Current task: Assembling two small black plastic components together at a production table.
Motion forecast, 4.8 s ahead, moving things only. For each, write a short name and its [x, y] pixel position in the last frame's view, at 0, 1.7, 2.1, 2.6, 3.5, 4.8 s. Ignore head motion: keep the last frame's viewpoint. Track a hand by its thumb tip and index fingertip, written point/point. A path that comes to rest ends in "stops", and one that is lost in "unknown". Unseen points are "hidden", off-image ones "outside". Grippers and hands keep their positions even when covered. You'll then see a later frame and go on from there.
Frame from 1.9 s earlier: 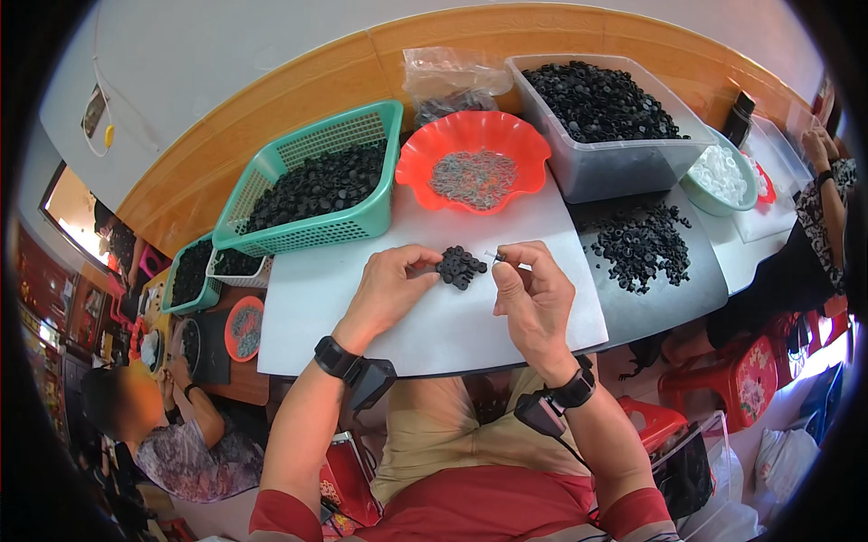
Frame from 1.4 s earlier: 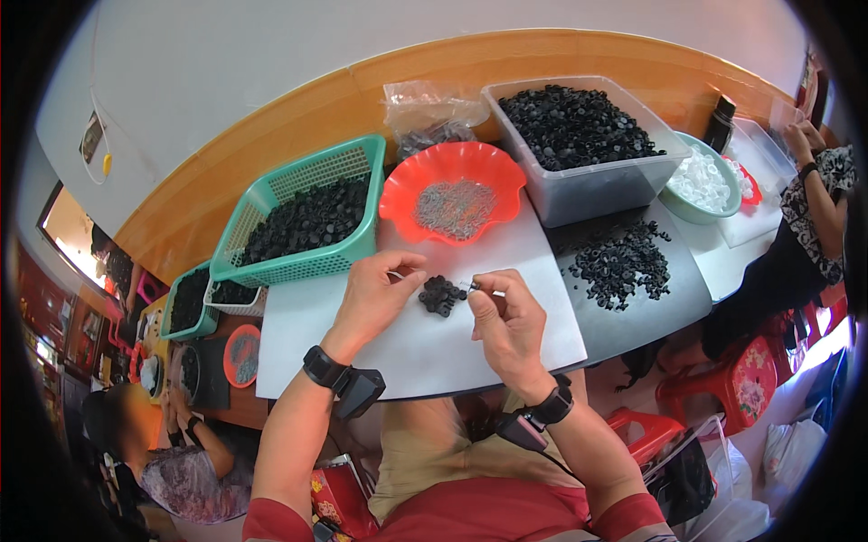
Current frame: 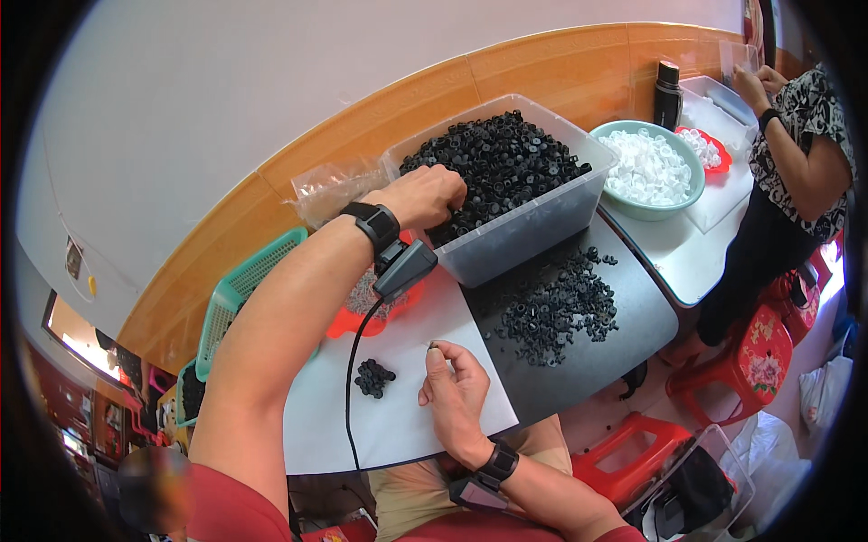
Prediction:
small black plastic piece with metal pin: [433, 346] [428, 346] [422, 349] [400, 367] [374, 400] [368, 409]
round black plastic cap: hidden [441, 218] [359, 310] [337, 377] [358, 400] [364, 406]
left hand: [442, 214]/[451, 204] [439, 228]/[440, 215] [351, 315]/[361, 295] [325, 379]/[334, 365] [343, 404]/[354, 388] [351, 409]/[358, 395]
right hand: [432, 349]/[427, 347] [425, 351]/[422, 349] [418, 358]/[419, 353] [397, 377]/[401, 367] [373, 409]/[371, 394] [369, 419]/[366, 402]

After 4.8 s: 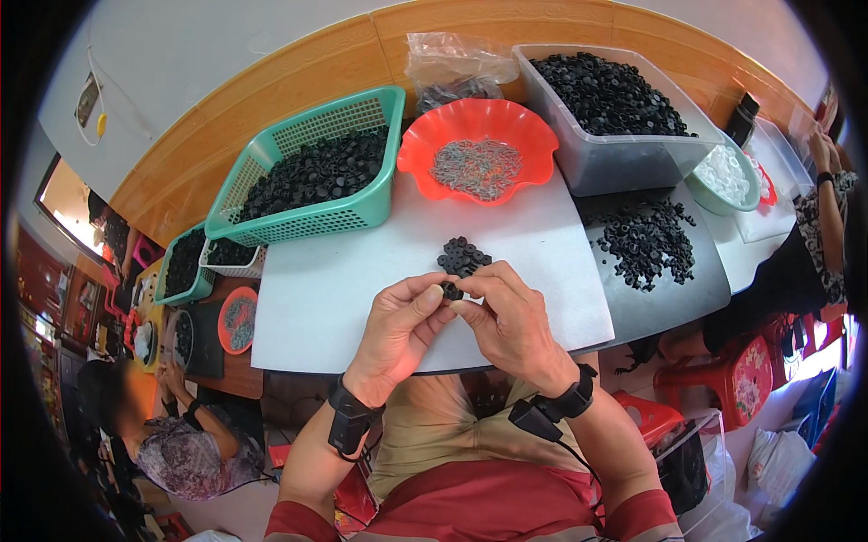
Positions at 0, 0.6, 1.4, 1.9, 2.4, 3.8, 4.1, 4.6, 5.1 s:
small black plastic piece with metal pin: [458, 293] [461, 296] [460, 298] [460, 299] [463, 301] [465, 315] [474, 313] [476, 302] [487, 286]
round black plastic cap: [449, 290] [452, 292] [454, 292] [453, 294] [457, 298] [458, 315] [466, 313] [466, 302] [482, 285]
left hand: [432, 291]/[443, 276] [436, 296]/[447, 281] [440, 296]/[453, 281] [440, 298]/[452, 285] [443, 303]/[455, 290] [447, 311]/[446, 284] [451, 312]/[453, 289] [448, 298]/[454, 287] [454, 291]/[467, 279]
right hand: [455, 307]/[460, 284] [460, 307]/[457, 280] [463, 307]/[464, 286] [466, 306]/[463, 287] [469, 304]/[462, 285] [451, 334]/[448, 303] [454, 330]/[457, 304] [455, 315]/[459, 291] [470, 297]/[476, 272]

